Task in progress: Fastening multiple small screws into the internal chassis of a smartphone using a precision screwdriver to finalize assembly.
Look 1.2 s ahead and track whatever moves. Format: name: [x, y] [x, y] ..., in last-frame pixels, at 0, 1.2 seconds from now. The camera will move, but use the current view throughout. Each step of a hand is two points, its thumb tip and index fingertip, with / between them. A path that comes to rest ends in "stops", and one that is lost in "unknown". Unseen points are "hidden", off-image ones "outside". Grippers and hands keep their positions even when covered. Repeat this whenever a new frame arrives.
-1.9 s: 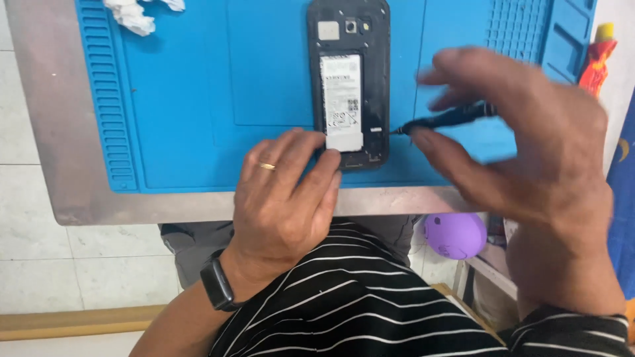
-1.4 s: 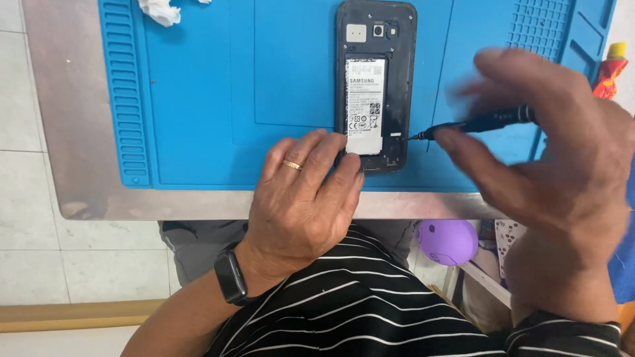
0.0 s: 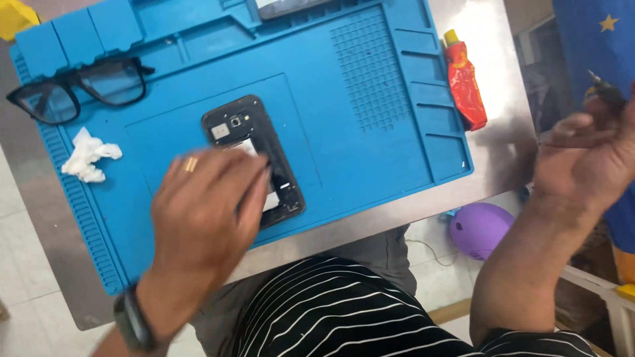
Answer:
black precision screwdriver: [609, 95] [537, 112]
left hand: [267, 168]/[265, 161] [349, 53]/[349, 67]
right hand: [632, 100]/[622, 96] [575, 128]/[549, 114]

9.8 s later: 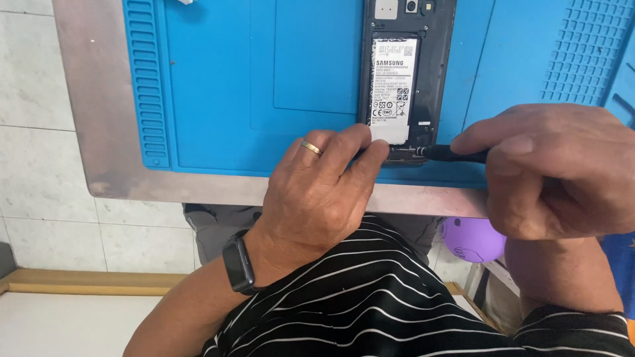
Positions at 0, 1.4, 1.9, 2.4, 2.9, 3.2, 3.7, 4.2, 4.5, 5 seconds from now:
black precision screwdriver: [464, 156] [441, 163] [453, 148] [468, 149] [466, 144] [458, 141] [459, 147] [449, 149] [609, 166] outside
left hand: [372, 149]/[378, 147] [370, 155]/[367, 154] [354, 155]/[355, 166] [347, 155]/[350, 175] [342, 155]/[349, 174] [350, 157]/[351, 171] [373, 186]/[344, 200] [377, 185]/[351, 195] [388, 190]/[367, 202] [390, 190]/[389, 171]
right hand: [525, 133]/[511, 146] [452, 168]/[472, 150] [422, 166]/[452, 94] [423, 146]/[462, 108] [410, 135]/[449, 103] [412, 143]/[458, 84] [412, 136]/[440, 106] [430, 151]/[430, 107] [451, 149]/[407, 142] outside

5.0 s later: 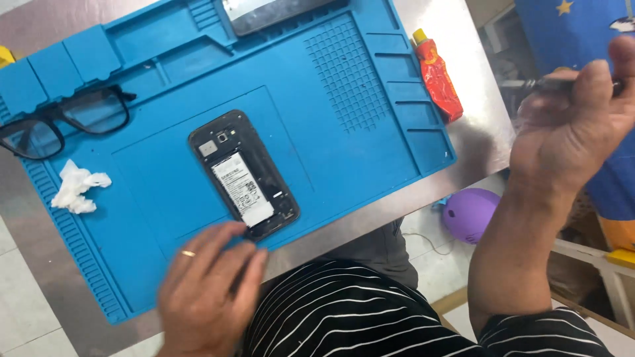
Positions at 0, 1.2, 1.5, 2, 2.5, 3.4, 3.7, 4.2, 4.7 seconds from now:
black precision screwdriver: [561, 86] [500, 100] [497, 102] [494, 103] [493, 104] [487, 102] [484, 105] [479, 110] [479, 103]
left hand: [267, 254]/[253, 244] [347, 57]/[329, 67] [330, 39]/[339, 55] [341, 51]/[338, 52] [316, 69]/[325, 77] [324, 45]/[327, 56] [348, 41]/[341, 58] [331, 51]/[320, 66] [342, 55]/[339, 60]
right hand: [594, 64]/[616, 49] [534, 84]/[505, 94] [531, 86]/[503, 97] [527, 86]/[497, 97] [528, 88]/[500, 97] [523, 87]/[494, 97] [520, 89]/[492, 98] [515, 96]/[487, 102] [516, 93]/[486, 98]

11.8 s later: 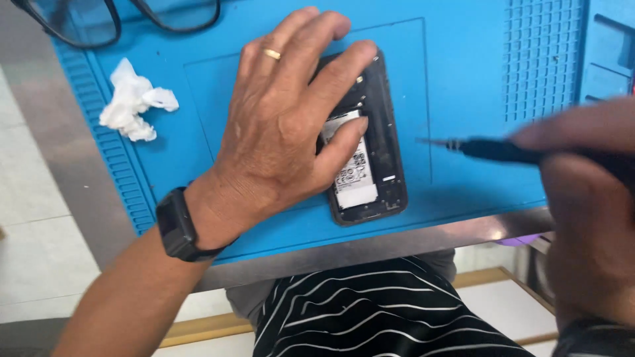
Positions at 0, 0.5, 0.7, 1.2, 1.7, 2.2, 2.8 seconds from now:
black precision screwdriver: [504, 152] [480, 129] [479, 127] [466, 123] [437, 138] [436, 132] [452, 121]
left hand: [367, 112]/[365, 50] [375, 150]/[363, 67] [377, 146]/[364, 72] [376, 149]/[365, 73] [371, 152]/[362, 73] [362, 153]/[364, 67] [359, 149]/[364, 73]
right hand: [570, 144]/[519, 137] [533, 102]/[494, 98] [521, 112]/[503, 109] [508, 114]/[540, 86] [464, 153]/[484, 136] [427, 125]/[421, 80] [424, 111]/[439, 60]

